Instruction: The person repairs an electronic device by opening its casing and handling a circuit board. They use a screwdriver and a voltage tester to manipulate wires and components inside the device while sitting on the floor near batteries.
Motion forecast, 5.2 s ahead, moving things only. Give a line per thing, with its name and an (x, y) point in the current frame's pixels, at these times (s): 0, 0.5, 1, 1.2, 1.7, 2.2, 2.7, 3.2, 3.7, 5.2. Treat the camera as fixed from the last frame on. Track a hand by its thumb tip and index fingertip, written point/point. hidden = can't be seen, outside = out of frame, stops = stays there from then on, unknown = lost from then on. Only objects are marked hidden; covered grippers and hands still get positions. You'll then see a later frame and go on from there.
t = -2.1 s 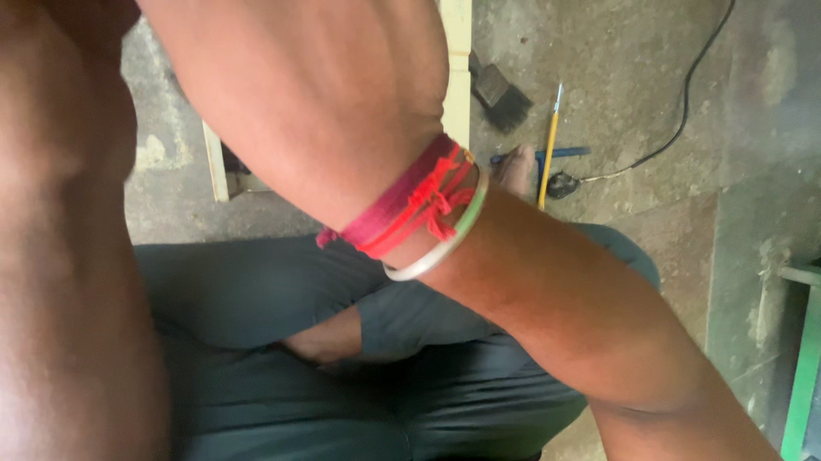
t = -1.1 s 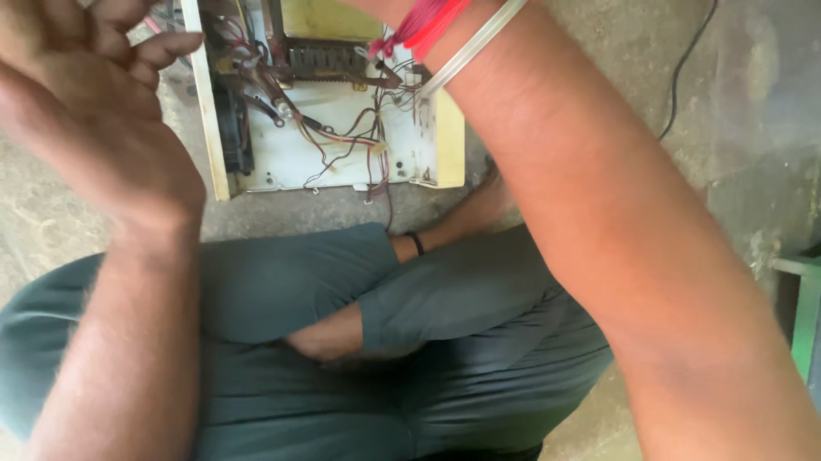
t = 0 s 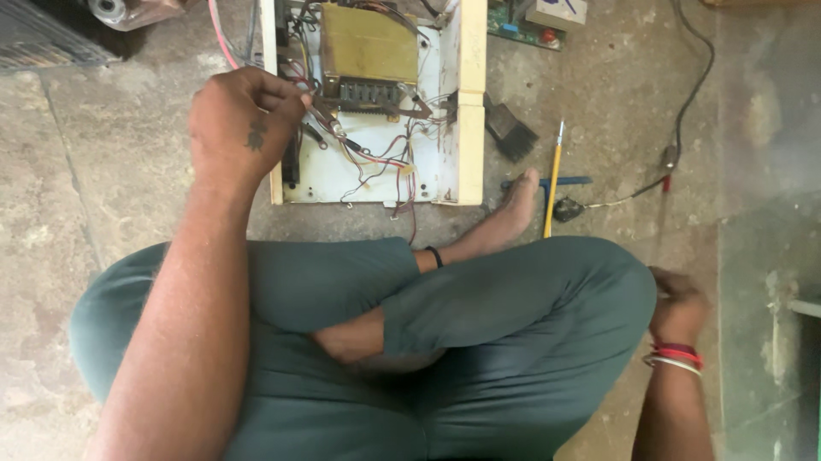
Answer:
green circuit board with heat sinks: (532, 20) (532, 20) (532, 20) (532, 20) (532, 20) (532, 20) (532, 20) (532, 20) (532, 20) (578, 96)
red and silver screwdriver: (666, 192) (631, 203) stops
bundle of coloured wires with connectors: (359, 150) (351, 153) (359, 154) (361, 148) (361, 139) (362, 134) (368, 115) (375, 120) (395, 100) (362, 88)
left hand: (301, 101)/(290, 98) (302, 124)/(302, 120) (330, 153)/(346, 138) (327, 140)/(344, 128) (330, 168)/(330, 151) (319, 176)/(317, 169) (349, 176)/(341, 135) (344, 181)/(338, 148) (358, 135)/(333, 144) (336, 141)/(310, 146)
right hand: (658, 283)/(659, 278) (617, 197)/(621, 184) (450, 104)/(464, 62) (436, 120)/(445, 89) (393, 195)/(382, 138) (380, 163)/(399, 112) (424, 141)/(416, 116) (400, 173)/(427, 116) (472, 119)/(468, 96) (587, 78)/(599, 79)

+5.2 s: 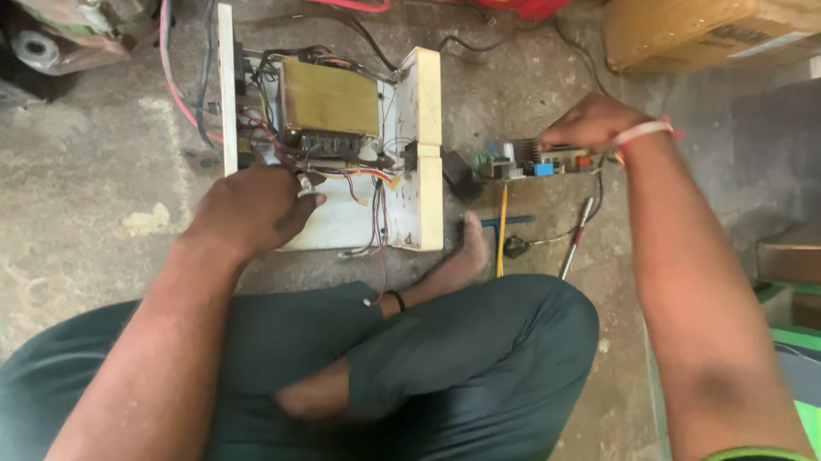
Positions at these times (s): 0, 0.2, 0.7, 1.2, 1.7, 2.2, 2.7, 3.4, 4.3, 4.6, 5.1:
green circuit board with heat sinks: (539, 161) (530, 190) (525, 271) (505, 284) (465, 307) (426, 261) (418, 207) (504, 250) (609, 247) (561, 240) (571, 275)
bundle of coloured wires with connectors: (346, 170) (343, 182) (353, 195) (377, 231) (377, 231) (377, 231) (377, 231) (377, 231) (377, 231) (406, 242) (414, 259)
left hand: (310, 205)/(282, 209) (306, 208)/(287, 199) (332, 240)/(314, 200) (354, 235)/(335, 240) (390, 304)/(388, 230) (376, 262)/(376, 203) (336, 201)/(362, 175) (477, 335)/(444, 242) (333, 210)/(281, 211) (306, 183)/(326, 186) (343, 186)/(330, 181)
right hand: (544, 144)/(554, 144) (558, 202)/(565, 161) (528, 296)/(566, 265) (496, 306)/(527, 271) (459, 347)/(508, 283) (502, 274)/(494, 222) (481, 341)/(455, 245) (526, 309)/(503, 265) (607, 312)/(579, 261) (581, 295)/(566, 262) (562, 301)/(609, 277)

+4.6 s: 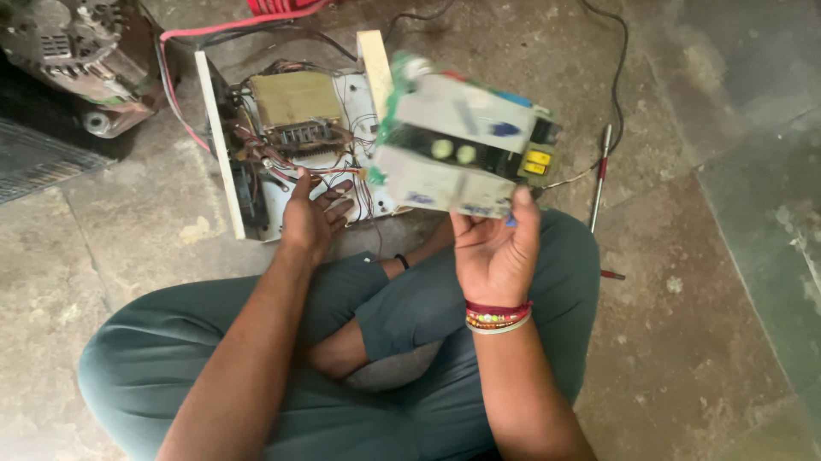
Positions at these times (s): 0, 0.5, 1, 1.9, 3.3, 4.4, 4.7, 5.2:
green circuit board with heat sinks: (462, 143) (477, 166) (503, 147) (356, 241) (348, 203) stops
bundle of coloured wires with connectors: (321, 172) (308, 174) (300, 173) (255, 178) (252, 150) (307, 149) (304, 123) (297, 115)
left hand: (301, 171)/(328, 174) (322, 163)/(329, 169) (366, 176)/(375, 184) (329, 161)/(321, 138) (310, 132)/(310, 132) (281, 176)/(286, 166) (256, 172)/(261, 163) (277, 177)/(278, 159)
right hand: (523, 198)/(513, 175) (496, 204)/(549, 176) (565, 191)/(536, 168) (379, 226)/(388, 208) (356, 207)/(371, 202) (372, 208)/(375, 211) (373, 209)/(374, 213) (380, 210)/(384, 213)

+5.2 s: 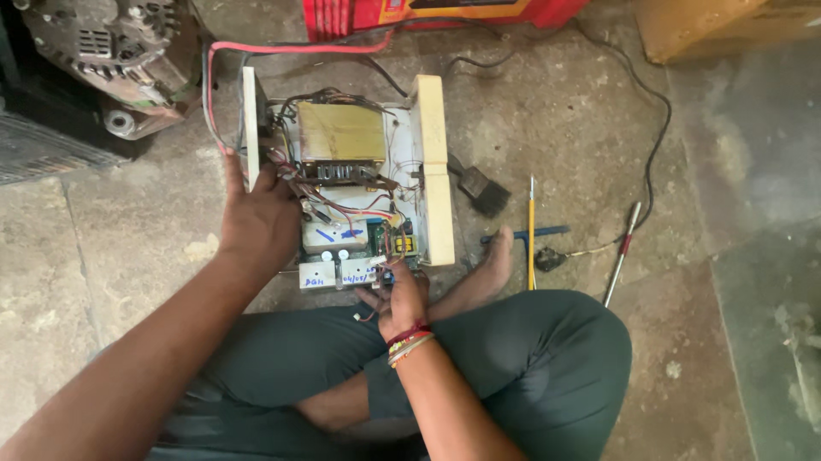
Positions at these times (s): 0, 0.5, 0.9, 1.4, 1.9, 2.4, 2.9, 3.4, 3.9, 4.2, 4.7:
green circuit board with heat sinks: (357, 252) (360, 256) (366, 261) (379, 248) (376, 249) (373, 263) (376, 275) (380, 287) (372, 296) stops
bundle of coloured wires with connectors: (353, 210) (358, 209) (356, 216) (353, 218) (353, 218) (356, 226) (356, 228) (352, 226) (357, 231) (362, 233) (366, 227)
left hand: (289, 217)/(293, 194) (296, 202)/(291, 184) (303, 213)/(306, 193) (305, 222)/(314, 194) (301, 229)/(305, 205) (307, 226)/(310, 202) (307, 238)/(303, 208) (299, 238)/(305, 205) (299, 238)/(308, 219) (300, 239)/(307, 215) (300, 230)/(306, 205)
right hand: (392, 259)/(393, 260) (404, 264)/(395, 260) (410, 268)/(399, 262) (420, 267)/(406, 260) (411, 269)/(402, 259) (406, 280)/(400, 259) (416, 291)/(409, 274) (414, 288)/(401, 288) (427, 275)/(412, 276) (446, 268)/(431, 269) (445, 274)/(430, 276)

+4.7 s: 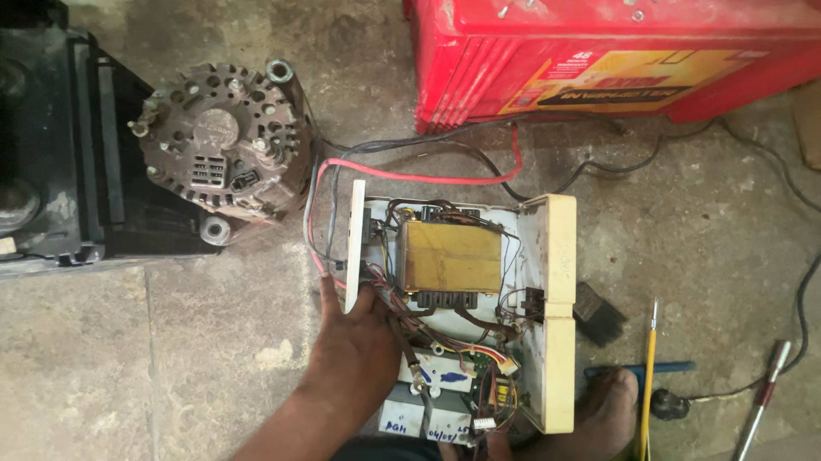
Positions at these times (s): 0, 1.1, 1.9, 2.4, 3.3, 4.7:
green circuit board with heat sinks: (443, 397) (437, 393) (442, 399) (441, 397) (442, 397) (435, 378)
left hand: (387, 346)/(392, 307) (381, 349)/(385, 318) (385, 351)/(389, 320) (382, 348)/(387, 322) (379, 351)/(386, 328) (379, 370)/(392, 323)
right hand: (531, 380)/(508, 372) (518, 376)/(496, 366) (554, 359)/(533, 350) (564, 358)/(543, 349) (590, 360)/(571, 350) (478, 388)/(465, 372)

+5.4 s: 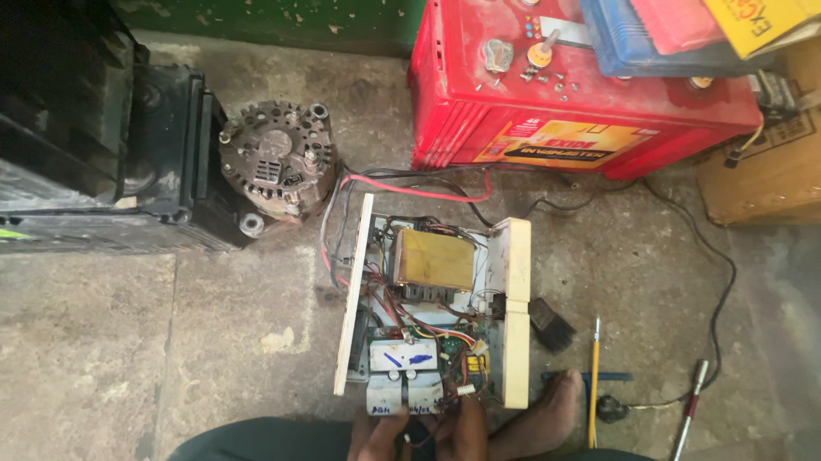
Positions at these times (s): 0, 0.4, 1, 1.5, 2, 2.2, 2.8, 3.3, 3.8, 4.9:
green circuit board with heat sinks: (421, 373) (423, 365) (430, 356) (429, 360) (438, 371) (445, 376) (439, 367) (427, 365) (421, 371) (420, 370)
left hand: (395, 416)/(381, 384) (391, 372)/(412, 366) (418, 363)/(425, 356) (417, 365)/(415, 354) (416, 359)/(411, 349) (416, 358)/(411, 347) (426, 376)/(421, 361) (414, 373)/(398, 362) (417, 367)/(399, 362) (415, 365)/(399, 364)
right hand: (465, 388)/(448, 378) (466, 379)/(451, 373) (471, 378)/(458, 375) (553, 227)/(547, 223) (563, 108)/(564, 96) (523, 142)/(522, 141) (387, 348)/(389, 339) (398, 327)/(396, 318) (384, 316)/(385, 313) (372, 329)/(377, 331)

